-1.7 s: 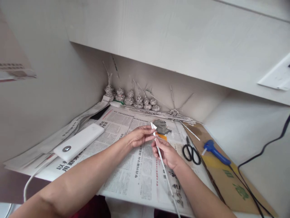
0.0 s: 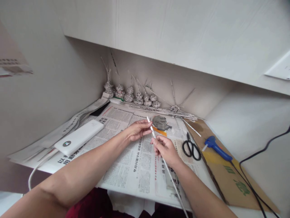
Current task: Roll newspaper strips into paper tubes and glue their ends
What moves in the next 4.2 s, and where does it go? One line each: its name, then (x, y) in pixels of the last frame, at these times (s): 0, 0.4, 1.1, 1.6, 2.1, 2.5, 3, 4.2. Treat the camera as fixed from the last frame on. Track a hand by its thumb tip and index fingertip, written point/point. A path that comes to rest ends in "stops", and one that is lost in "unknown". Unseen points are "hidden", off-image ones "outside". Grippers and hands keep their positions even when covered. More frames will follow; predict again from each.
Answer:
left hand: (152, 124)/(152, 123) (151, 124)/(151, 123) (151, 123)/(154, 122) (150, 122)/(152, 122) (149, 122)/(153, 122) (150, 121)/(152, 122) (151, 122)/(152, 122) (147, 117)/(148, 119)

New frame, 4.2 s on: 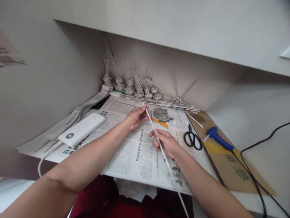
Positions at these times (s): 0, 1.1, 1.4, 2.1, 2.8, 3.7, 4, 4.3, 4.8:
rolled paper tube: (164, 156) (173, 133) (154, 113) (155, 119) hidden hidden hidden hidden hidden
left hand: (147, 108)/(149, 110) (141, 105)/(145, 109) (150, 114)/(150, 119) (151, 114)/(146, 122) (157, 116)/(158, 111) (144, 111)/(138, 111) (92, 107)/(89, 107) (85, 102)/(80, 104) (108, 95)/(102, 96)
right hand: (155, 130)/(151, 136) (176, 118)/(174, 122) (171, 110)/(170, 111) (160, 117)/(160, 116) (161, 120)/(162, 116) (163, 120)/(162, 120) (161, 118)/(166, 116) stops

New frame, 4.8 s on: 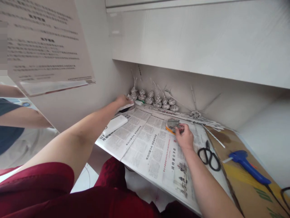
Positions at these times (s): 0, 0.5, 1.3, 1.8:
long newspaper strip with bold headline: (126, 105) (143, 102) (166, 133) (160, 136)
left hand: (133, 103)/(129, 103) (151, 95)/(149, 96) (156, 133)/(156, 133) (154, 117)/(159, 117)
right hand: (176, 128)/(179, 125) (177, 126)/(176, 127) (185, 124)/(183, 128) (175, 128)/(174, 133)

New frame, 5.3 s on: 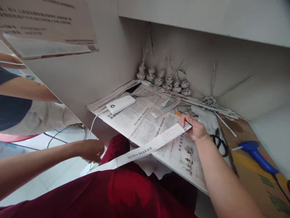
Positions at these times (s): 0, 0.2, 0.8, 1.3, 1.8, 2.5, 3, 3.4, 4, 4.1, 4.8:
long newspaper strip with bold headline: (141, 151) (147, 148) (151, 140) (143, 134) (148, 136) (149, 139) (149, 139) (149, 139) stops
left hand: (110, 163)/(100, 165) (141, 142)/(141, 149) (191, 124)/(189, 122) (174, 102)/(173, 101) (184, 108)/(182, 110) (187, 116)/(186, 117) (188, 115)/(186, 118) (186, 111)/(185, 115) (187, 112)/(184, 115) stops
right hand: (187, 115)/(185, 126) (185, 114)/(184, 124) (196, 111)/(189, 113) (185, 116)/(188, 111) (189, 113)/(188, 118) (189, 116)/(187, 111) (182, 118)/(183, 109) (188, 111)/(184, 116) (185, 113)/(181, 112) (185, 113)/(181, 112) (181, 114)/(181, 113)

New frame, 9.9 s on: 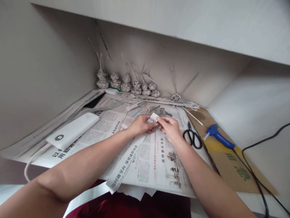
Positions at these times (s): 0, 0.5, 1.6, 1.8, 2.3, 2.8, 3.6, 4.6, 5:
right hand: (157, 117)/(157, 120) (157, 118)/(157, 121) (157, 117)/(157, 121) (158, 117)/(156, 117) (158, 117)/(159, 120) (159, 118)/(157, 113) (162, 118)/(160, 112) (159, 118)/(158, 119) (159, 118)/(158, 121)

